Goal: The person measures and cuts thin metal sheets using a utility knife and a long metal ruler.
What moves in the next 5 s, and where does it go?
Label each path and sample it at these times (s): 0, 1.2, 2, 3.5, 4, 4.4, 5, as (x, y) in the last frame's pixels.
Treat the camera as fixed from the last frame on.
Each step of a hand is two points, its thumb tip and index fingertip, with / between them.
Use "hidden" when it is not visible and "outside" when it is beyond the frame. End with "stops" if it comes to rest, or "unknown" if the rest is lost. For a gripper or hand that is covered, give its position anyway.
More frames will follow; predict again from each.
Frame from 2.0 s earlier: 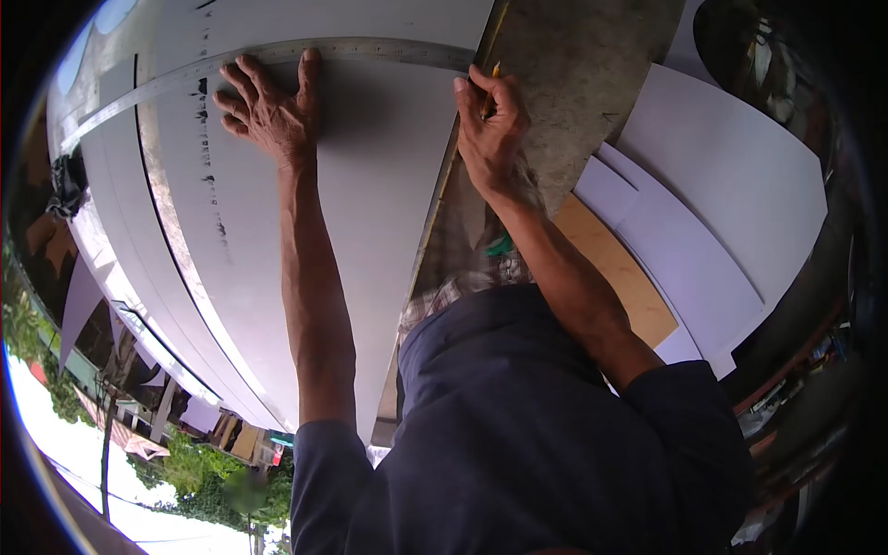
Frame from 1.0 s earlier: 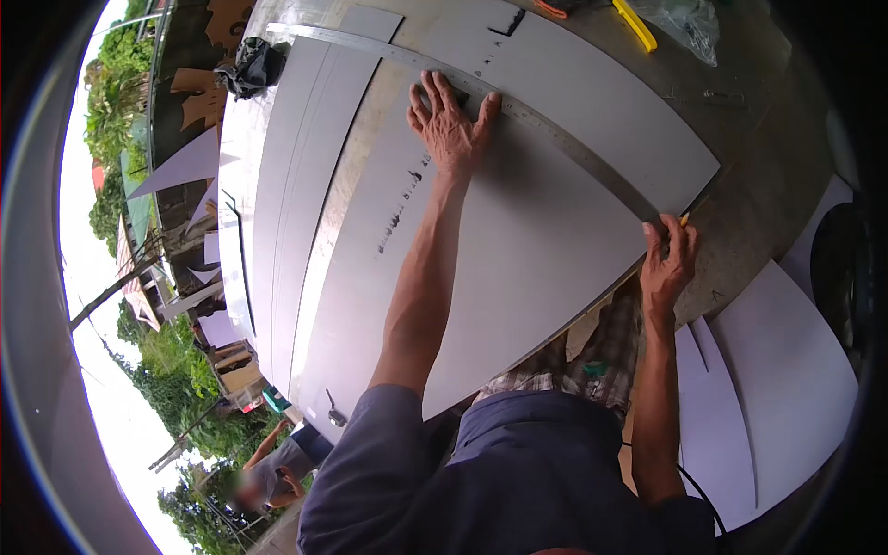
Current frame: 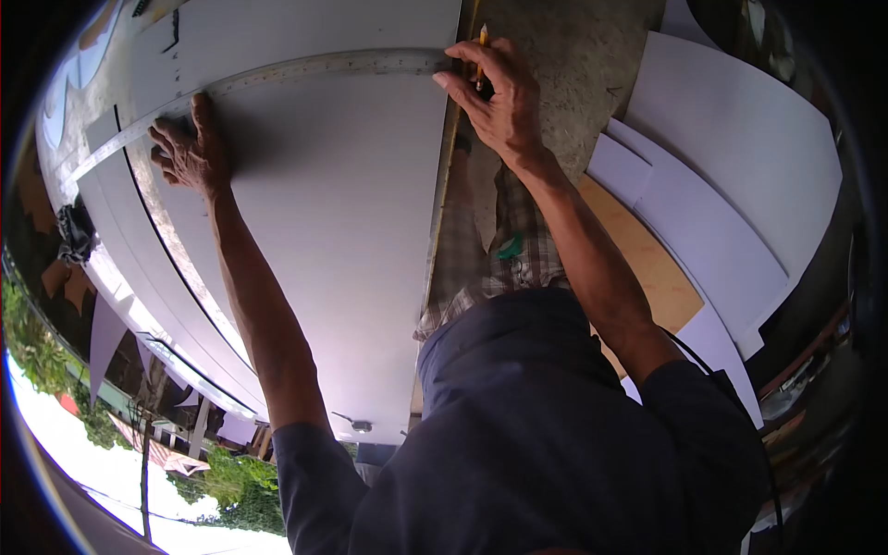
long metal ruler: (250, 76) (248, 77) (243, 79) (217, 91) (280, 72) (288, 71) hidden
yellow pencil: (481, 55) (521, 48) (483, 87) (426, 83) (328, 85) stops
right hand: (438, 77)/(450, 52) (517, 64)/(504, 21) (446, 88)/(454, 74) (403, 93)/(388, 69) (311, 93)/(319, 87) stops

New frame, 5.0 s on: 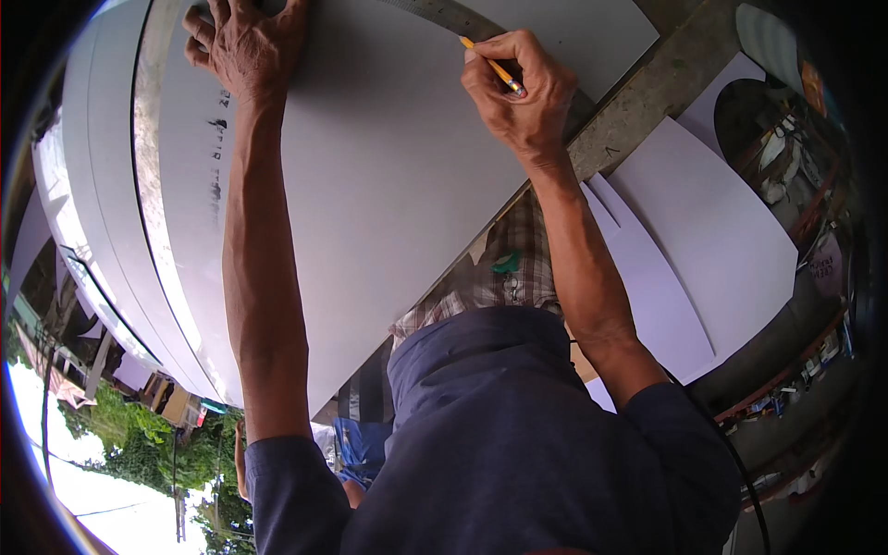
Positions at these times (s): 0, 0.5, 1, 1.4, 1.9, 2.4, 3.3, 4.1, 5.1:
long metal ruler: hidden hidden (426, 3) (423, 4) (415, 2) (404, 1) outside (268, 335) (271, 383)
yellow pencil: (493, 65) (492, 65) (503, 67) (496, 63) (489, 60) (592, 86) (541, 54) (407, 373) (390, 382)
right hand: (469, 55)/(485, 57) (468, 53)/(486, 58) (480, 57)/(490, 61) (473, 53)/(487, 53) (468, 51)/(479, 50) (566, 72)/(571, 61) (518, 61)/(516, 43) (393, 377)/(389, 364) (384, 388)/(378, 379)

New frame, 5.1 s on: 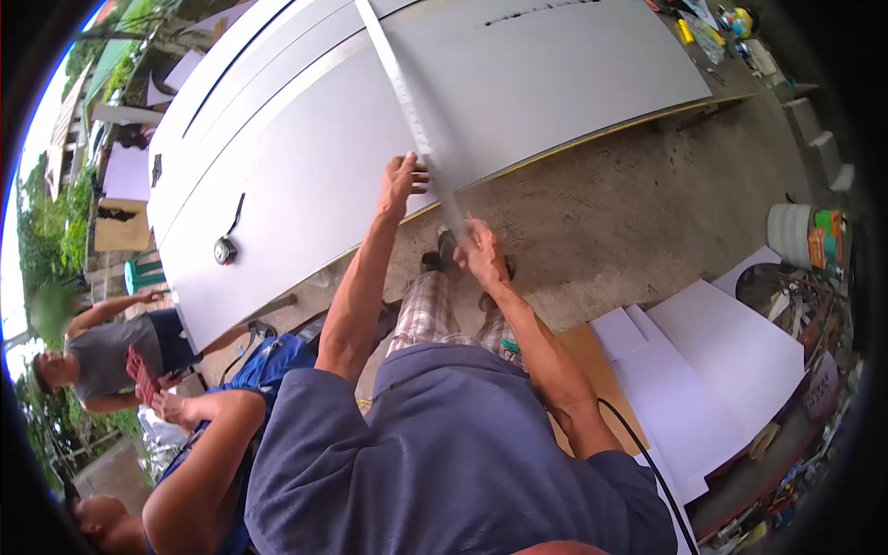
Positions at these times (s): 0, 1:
long metal ruler: (404, 97) (365, 133)
yellow pencil: (472, 234) (429, 194)
left hand: (416, 154)/(420, 160) (369, 132)/(365, 139)
right hand: (461, 235)/(460, 224) (421, 205)/(421, 197)

